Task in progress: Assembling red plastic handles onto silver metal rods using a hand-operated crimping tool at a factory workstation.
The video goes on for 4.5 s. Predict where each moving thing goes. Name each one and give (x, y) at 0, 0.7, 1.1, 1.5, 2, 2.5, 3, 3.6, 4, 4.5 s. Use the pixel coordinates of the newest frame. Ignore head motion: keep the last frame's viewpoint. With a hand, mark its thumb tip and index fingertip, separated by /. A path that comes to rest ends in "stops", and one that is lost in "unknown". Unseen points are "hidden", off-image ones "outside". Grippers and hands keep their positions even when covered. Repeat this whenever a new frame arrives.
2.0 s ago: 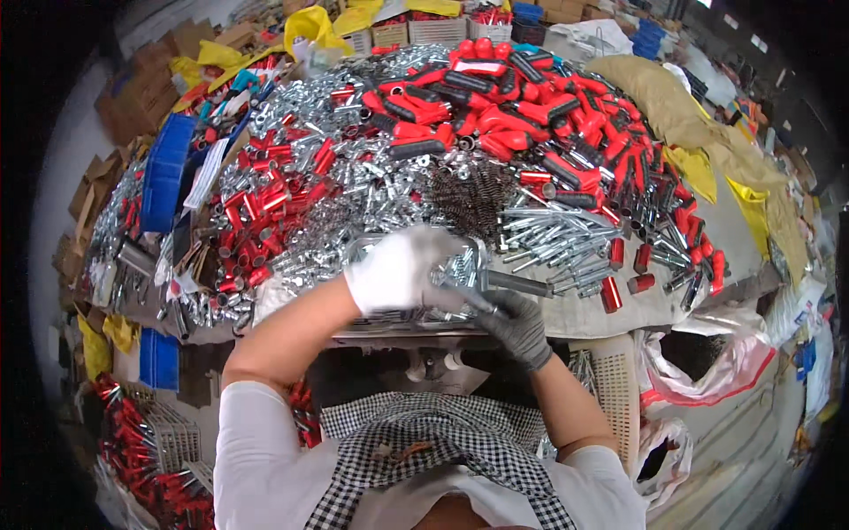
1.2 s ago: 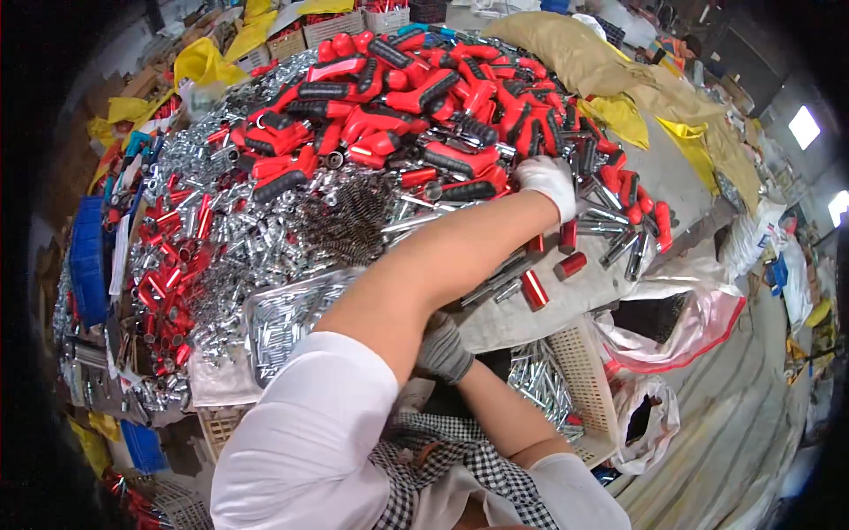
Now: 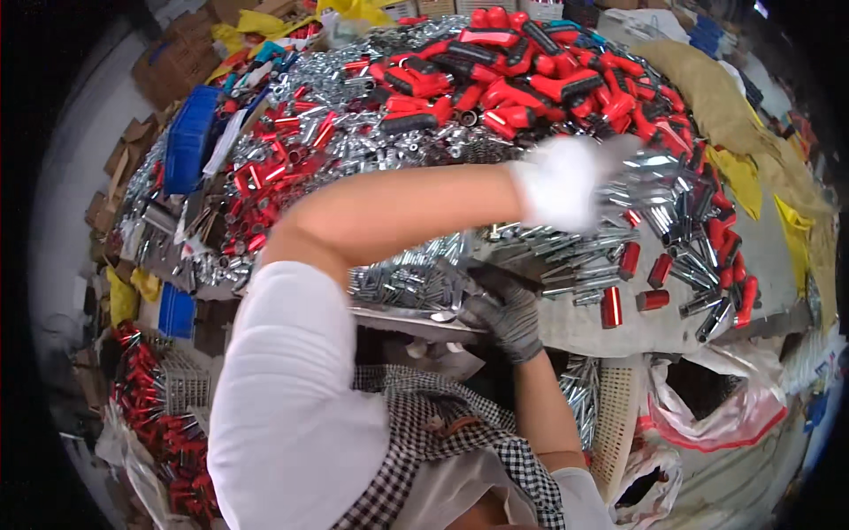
silver metal rod: (464, 282) (476, 276) (451, 306) (403, 328) (398, 352) hidden hidden hidden hidden hidden
chrome barrel tube: (634, 172) (356, 213) (345, 200) (308, 271) (353, 320) (370, 367) hidden hidden hidden (343, 336)
pair of chrome tubes: (639, 183) (364, 226) (357, 241) stops
left hand: (592, 217)/(620, 157) (372, 257)/(346, 217) (344, 222)/(348, 223) (318, 282)/(321, 266) (339, 322)/(343, 304) (355, 348)/(362, 356) (339, 293)/(339, 283) (346, 285)/(353, 279) (335, 283)/(344, 275) (285, 281)/(296, 276)
right hand: (469, 304)/(476, 278) (477, 299)/(481, 270) (448, 327)/(460, 303) (407, 350)/(417, 328) (389, 364)/(397, 343) (360, 387)/(372, 356) (312, 388)/(312, 360) (337, 391)/(341, 365) (346, 382)/(350, 358) (352, 361)/(356, 332)

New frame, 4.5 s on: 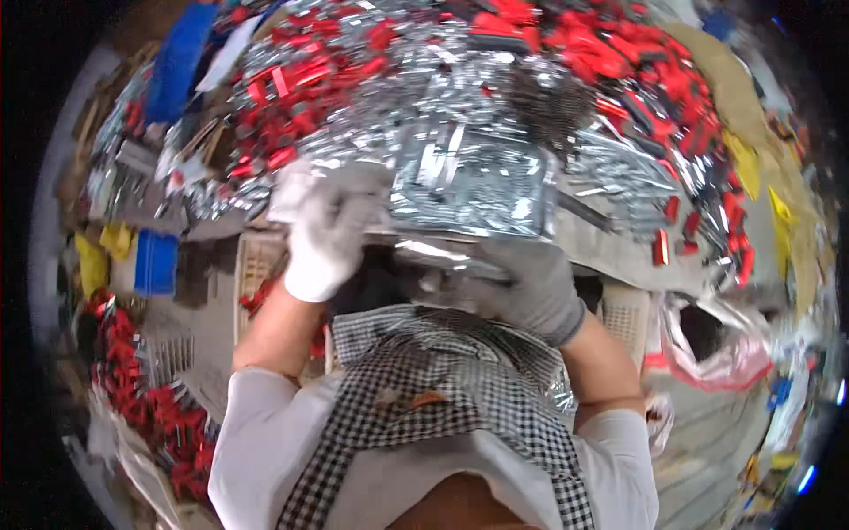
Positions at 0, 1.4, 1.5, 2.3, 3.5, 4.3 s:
chrome barrel tube: (448, 258) (477, 290) (477, 290) (466, 286) (471, 232) (463, 259)
shiny red metal sleeve: hidden hidden hidden hidden (339, 93) (382, 196)
left hand: (370, 191)/(380, 186) (451, 280)/(443, 280) (452, 282)/(443, 280) (450, 302)/(442, 270) (313, 86)/(337, 59) (382, 193)/(385, 183)
right hand: (461, 288)/(468, 252) (468, 305)/(481, 266) (469, 304)/(482, 265) (487, 307)/(486, 263) (491, 281)/(473, 258) (486, 312)/(459, 275)

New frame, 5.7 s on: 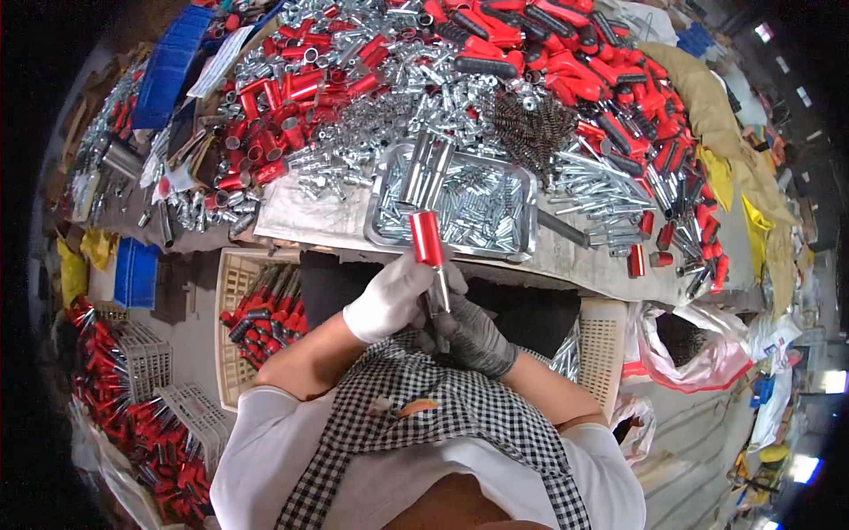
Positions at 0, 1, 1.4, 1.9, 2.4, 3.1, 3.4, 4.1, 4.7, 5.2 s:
chrome barrel tube: (432, 302) hidden hidden hidden hidden hidden hidden hidden (415, 267) (420, 286)
shiny red metal sleeve: (426, 238) (442, 252) (451, 256) (439, 247) (433, 256) (447, 342) (445, 335) (449, 292) (454, 274) (456, 291)
dark coil spring: hidden hidden (487, 242) (470, 231) hidden hidden hidden hidden hidden hidden
red and black pistol-grip handle: hidden hidden (577, 80) (570, 90) (588, 224) (516, 326) (509, 332) (502, 320) (510, 308) (523, 297)
left hand: (429, 263)/(456, 272) (446, 279)/(436, 262) (442, 277)/(440, 253) (446, 266)/(436, 247) (423, 268)/(424, 248) (424, 374)/(423, 351) (418, 356)/(416, 339) (417, 293)/(417, 278) (411, 281)/(440, 248) (420, 297)/(422, 280)
right hand: (433, 322)/(418, 305) (517, 215)/(512, 203) (487, 254)/(481, 235) (591, 129)/(578, 117) (606, 221)/(580, 180) (507, 350)/(485, 338) (502, 346)/(481, 332) (492, 323)/(477, 290) (497, 311)/(484, 272) (491, 316)/(493, 289)

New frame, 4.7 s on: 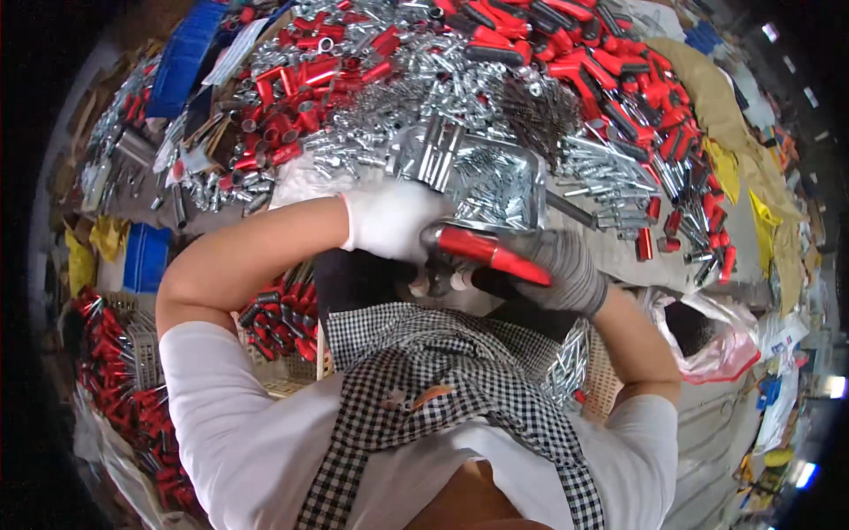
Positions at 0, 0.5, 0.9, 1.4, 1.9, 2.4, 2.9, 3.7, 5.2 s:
chrome barrel tube: (427, 237) (431, 258) (430, 261) (386, 292) (380, 169) (359, 191) (385, 251) hidden (397, 232)
shiny red metal sleeve: (466, 245) (467, 264) (464, 266) (455, 291) (432, 217) (399, 240) hidden hidden hidden
red and black pistol-grip handle: (521, 268) (534, 264) (527, 267) (519, 264) (463, 275) (438, 277) (322, 285) (329, 291) (325, 274)
left hand: (423, 251)/(452, 221) (432, 268)/(433, 252) (424, 269)/(429, 259) (429, 318)/(430, 304) (414, 173)/(410, 166) (365, 147)/(355, 182) (395, 282)/(390, 285) (407, 231)/(425, 225) (415, 244)/(427, 200)
right hand: (508, 283)/(495, 244) (501, 290)/(503, 264) (499, 299)/(482, 259) (510, 298)/(492, 277) (466, 283)/(452, 253) (426, 286)/(426, 244) (447, 113)/(458, 87) (448, 97)/(453, 80) (408, 226)/(402, 218)

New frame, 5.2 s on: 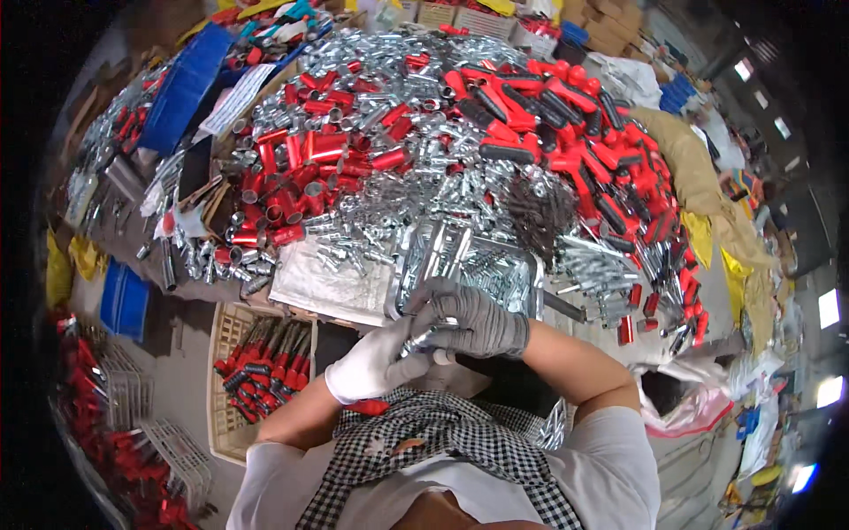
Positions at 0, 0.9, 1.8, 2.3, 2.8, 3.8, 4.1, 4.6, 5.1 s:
chrome barrel tube: (414, 344) (403, 339) (439, 382) (439, 383) (442, 389) (361, 383) (421, 378) hidden hidden
shiny red metal sleeve: hidden hidden hidden hidden hidden (430, 390) (469, 390) hidden hidden
red and black pistol-grip handle: (369, 407) hidden hidden hidden hidden (450, 407) (516, 413) (477, 395) (456, 387)
small silver nozzle insert: (439, 326) (419, 330) (492, 361) (490, 364) (490, 379) (295, 381) (337, 343) hidden hidden
silver tapered end cap: hidden hidden (466, 374) (465, 373) (465, 385) (324, 382) (364, 354) hidden hidden
left hand: (434, 359)/(442, 313) (421, 352)/(423, 327) (462, 403)/(447, 385) (460, 403)/(452, 384) (459, 406)/(445, 388) (404, 403)/(398, 396) (408, 367)/(425, 374) (466, 364)/(480, 360) (456, 350)/(467, 353)
right hand: (427, 341)/(420, 332) (388, 108)/(403, 97) (483, 373)/(473, 324) (488, 386)/(476, 333) (474, 404)/(469, 374) (457, 413)/(449, 349) (512, 394)/(483, 395) (473, 387)/(472, 388) (453, 360)/(456, 351)

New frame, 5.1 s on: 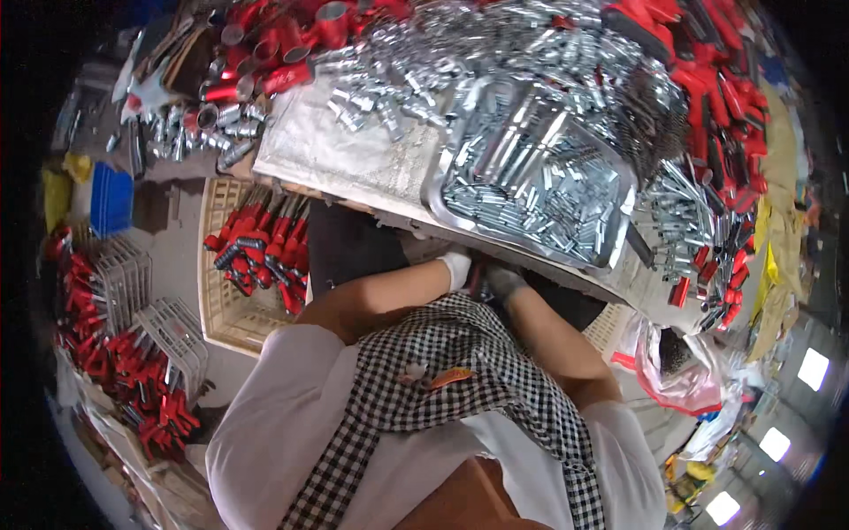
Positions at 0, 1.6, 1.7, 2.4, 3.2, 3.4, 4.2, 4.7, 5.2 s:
chrome barrel tube: hidden (366, 253) (365, 238) (298, 238) hidden hidden hidden hidden hidden
red and black pistol-grip handle: (478, 278) (477, 323) (482, 314) (298, 294) hidden hidden hidden hidden hidden
silver metal rod: hidden hidden hidden hidden hidden hidden hidden (590, 271) (570, 256)
left hand: (487, 238)/(498, 242) (313, 222)/(336, 241) (294, 215)/(319, 235) (304, 275)/(297, 257) (304, 223)/(301, 213) (301, 215)/(303, 201) (515, 290)/(527, 283) outside outside
right hand: (479, 245)/(483, 233) (476, 309)/(459, 279) (477, 302)/(451, 278) (409, 288)/(393, 293) (456, 314)/(452, 285) (586, 285)/(593, 263) (689, 235)/(700, 222) (603, 260)/(584, 249) (587, 245)/(556, 220)

